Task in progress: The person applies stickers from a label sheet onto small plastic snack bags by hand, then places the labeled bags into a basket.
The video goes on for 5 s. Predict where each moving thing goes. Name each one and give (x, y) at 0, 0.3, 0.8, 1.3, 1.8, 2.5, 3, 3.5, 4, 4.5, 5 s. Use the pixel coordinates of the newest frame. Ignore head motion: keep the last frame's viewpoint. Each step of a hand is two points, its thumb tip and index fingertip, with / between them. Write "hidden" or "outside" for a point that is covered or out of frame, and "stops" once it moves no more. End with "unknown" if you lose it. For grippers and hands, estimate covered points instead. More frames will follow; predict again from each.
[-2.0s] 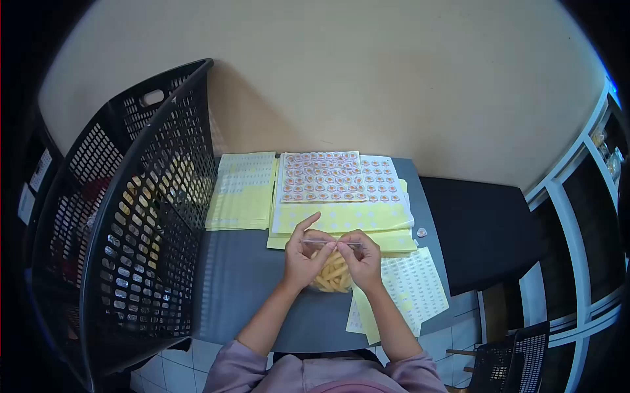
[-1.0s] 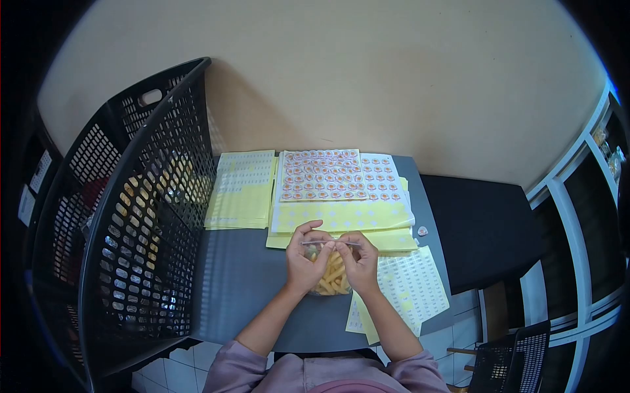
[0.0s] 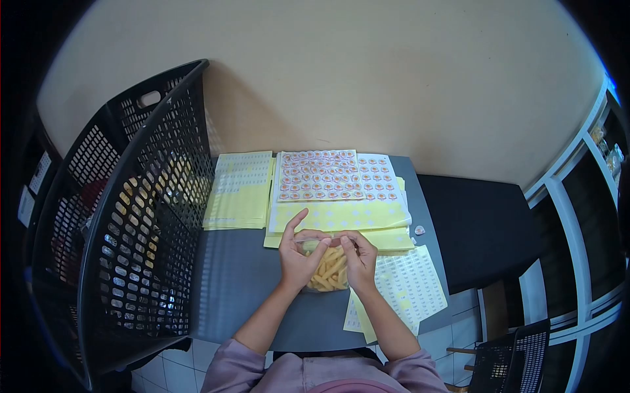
clear zip bag of yellow snack sticks: (327, 266) (328, 266) (327, 260) (329, 267) (331, 270) (329, 268) (330, 268) (333, 267) (335, 264) (293, 226) (285, 214)
left hand: (328, 241)/(305, 211) (328, 240)/(304, 210) (310, 231)/(286, 202) (322, 241)/(308, 213) (330, 246)/(308, 208) (324, 243)/(306, 207) (323, 242)/(314, 218) (323, 241)/(314, 219) (341, 258)/(329, 224) (283, 225)/(293, 215) (272, 215)/(287, 210)
right hand: (343, 237)/(337, 237) (348, 235)/(337, 235) (345, 235)/(340, 231) (342, 242)/(344, 236) (337, 245)/(339, 244) (338, 242)/(338, 243) (338, 242)/(337, 243) (339, 241)/(339, 242) (346, 237)/(347, 236) (386, 225)/(385, 214) (431, 215)/(434, 204)

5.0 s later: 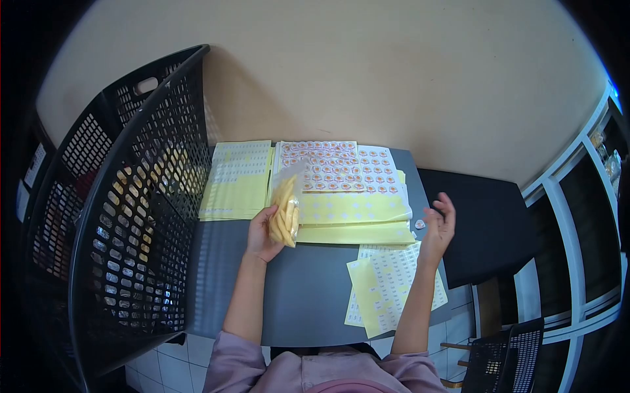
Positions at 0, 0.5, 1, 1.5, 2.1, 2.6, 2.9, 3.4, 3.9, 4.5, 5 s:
clear zip bag of yellow snack sticks: (285, 205) (260, 198) (259, 195) (268, 198) (343, 218) (359, 176) stops
large yellow sheet of round stickers: (340, 187) (339, 168) (339, 163) (340, 175) (339, 172) (333, 151) stops
left hand: (272, 205)/(287, 201) (250, 206)/(263, 192) (248, 201)/(260, 194) (257, 202)/(276, 181) (333, 218)/(346, 211) (353, 176)/(358, 173) (346, 175)/(353, 173) stops
right hand: (435, 209)/(438, 198) (343, 207)/(334, 184) (324, 191)/(313, 170) (379, 221)/(372, 212) (400, 191)/(391, 167) (392, 190)/(394, 170) (389, 188)/(397, 178) (391, 184)/(394, 176) (391, 184)/(391, 175) (394, 177)/(394, 178) (400, 180)/(399, 181)

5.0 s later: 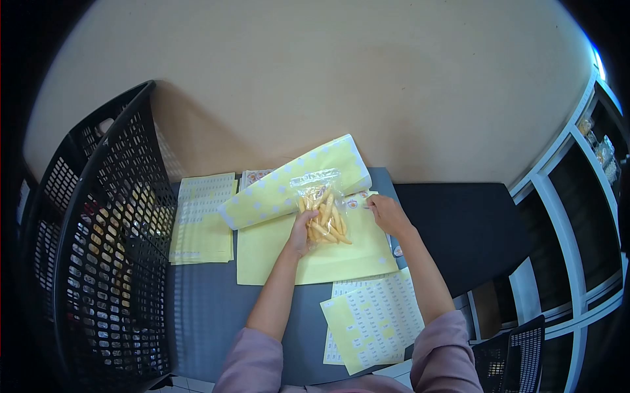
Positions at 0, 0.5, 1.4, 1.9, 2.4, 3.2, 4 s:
clear zip bag of yellow snack sticks: (322, 209) (323, 209) (299, 274) (306, 274) (306, 272) (304, 274) (302, 278)
large yellow sheet of round stickers: (293, 183) (293, 181) (311, 216) stops
round logo sticker: (367, 204) (373, 206) (314, 290) (310, 285) (307, 283) (308, 279) (304, 284)
left hand: (314, 210)/(324, 206) (317, 210)/(327, 205) (284, 267)/(290, 255) (294, 271)/(299, 259) (295, 272)/(301, 260) (303, 279)/(300, 261) (300, 274)/(296, 260)
right hand: (374, 204)/(373, 205) (374, 206)/(376, 204) (326, 283)/(329, 280) (319, 282)/(324, 277) (316, 280)/(322, 277) (309, 286)/(316, 270) (309, 292)/(330, 235)

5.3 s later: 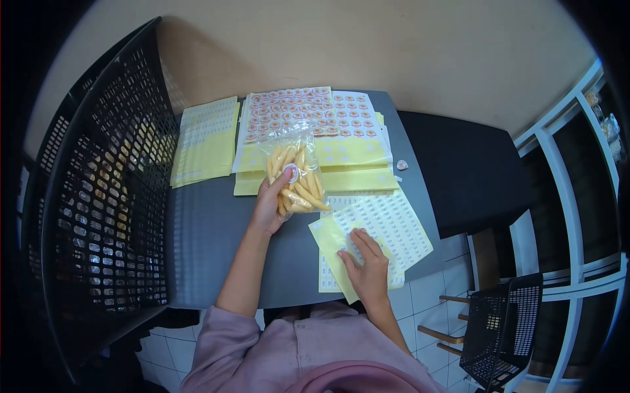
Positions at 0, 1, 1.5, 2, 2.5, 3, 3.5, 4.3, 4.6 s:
clear zip bag of yellow snack sticks: (294, 172) (281, 170) (322, 218) (318, 216) (319, 214) (322, 211) (282, 176) (322, 201) (323, 201)
yellow sheet of small white labels: (372, 240) (384, 231) (380, 229) (379, 224) (375, 230) (376, 228) (379, 237) stops
small white label: hidden hidden hidden hidden (345, 220) (345, 218) (358, 216) (328, 175) (333, 176)
left hand: (288, 169)/(294, 162) (280, 179)/(266, 145) (335, 217)/(326, 212) (327, 213)/(326, 212) (332, 218)/(329, 214) (335, 220)/(333, 216) (283, 174)/(272, 148) (332, 208)/(325, 169) (333, 212)/(326, 171)
right hand: (343, 254)/(354, 235) (377, 282)/(380, 279) (347, 270)/(349, 272) (347, 246)/(351, 235) (342, 225)/(347, 215) (345, 223)/(345, 218) (359, 218)/(358, 215) (329, 182)/(332, 179) (331, 182)/(332, 180)

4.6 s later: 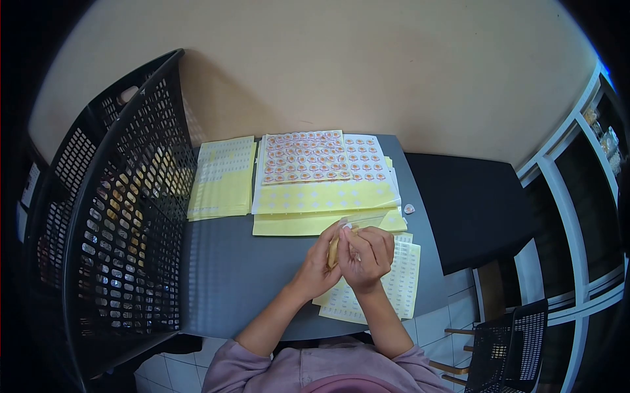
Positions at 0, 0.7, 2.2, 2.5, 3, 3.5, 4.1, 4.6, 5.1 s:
clear zip bag of yellow snack sticks: (337, 247) (339, 245) (335, 249) (336, 249) (341, 249) (356, 255) (367, 274) (366, 278) (381, 292)
round logo sticker: hidden hidden hidden hidden hidden (358, 265) (367, 284) (364, 288) (380, 302)
small white label: (348, 226) (334, 228) (335, 223) (339, 224) (342, 227) (336, 225) (345, 247) (345, 247) (367, 259)
left hand: (345, 256)/(341, 220) (346, 254)/(338, 220) (343, 255)/(334, 217) (345, 255)/(337, 217) (348, 256)/(339, 218) (357, 263)/(341, 218) (347, 246)/(341, 253) (347, 246)/(347, 254) (358, 258)/(367, 256)
right hand: (345, 231)/(347, 231) (330, 235)/(339, 226) (340, 236)/(341, 224) (342, 239)/(344, 225) (342, 244)/(339, 228) (370, 268)/(390, 245) (364, 293)/(379, 271) (363, 297)/(375, 276) (380, 310)/(388, 290)

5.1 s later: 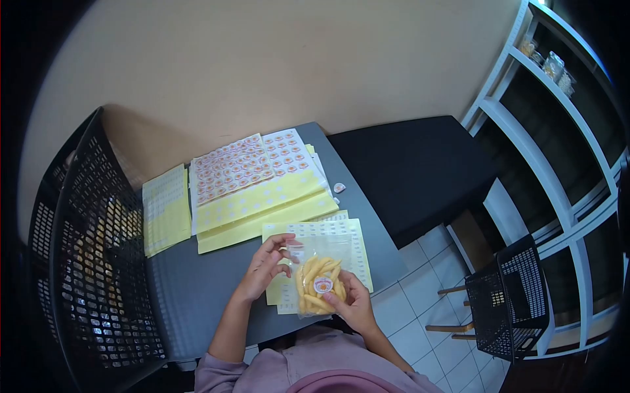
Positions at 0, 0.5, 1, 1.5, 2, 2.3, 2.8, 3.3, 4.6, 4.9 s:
clear zip bag of yellow snack sticks: (321, 276) (488, 265) hidden hidden hidden hidden hidden hidden hidden hidden
large black perforated basket: (91, 260) (91, 260) (91, 260) (91, 260) (91, 260) (91, 260) (64, 309) stops
clear bag of yellow snacks: hidden hidden hidden hidden (95, 292) (95, 292) (95, 292) (99, 286) (106, 277) (102, 272)
left hand: (278, 249)/(291, 245) (214, 226)/(224, 216) (237, 227)/(239, 234) (189, 246)/(196, 256) unknown
right hand: (324, 295)/(329, 272) (491, 271)/(489, 268) (476, 279)/(475, 280) (380, 235)/(375, 225) (156, 276)/(137, 267) unknown

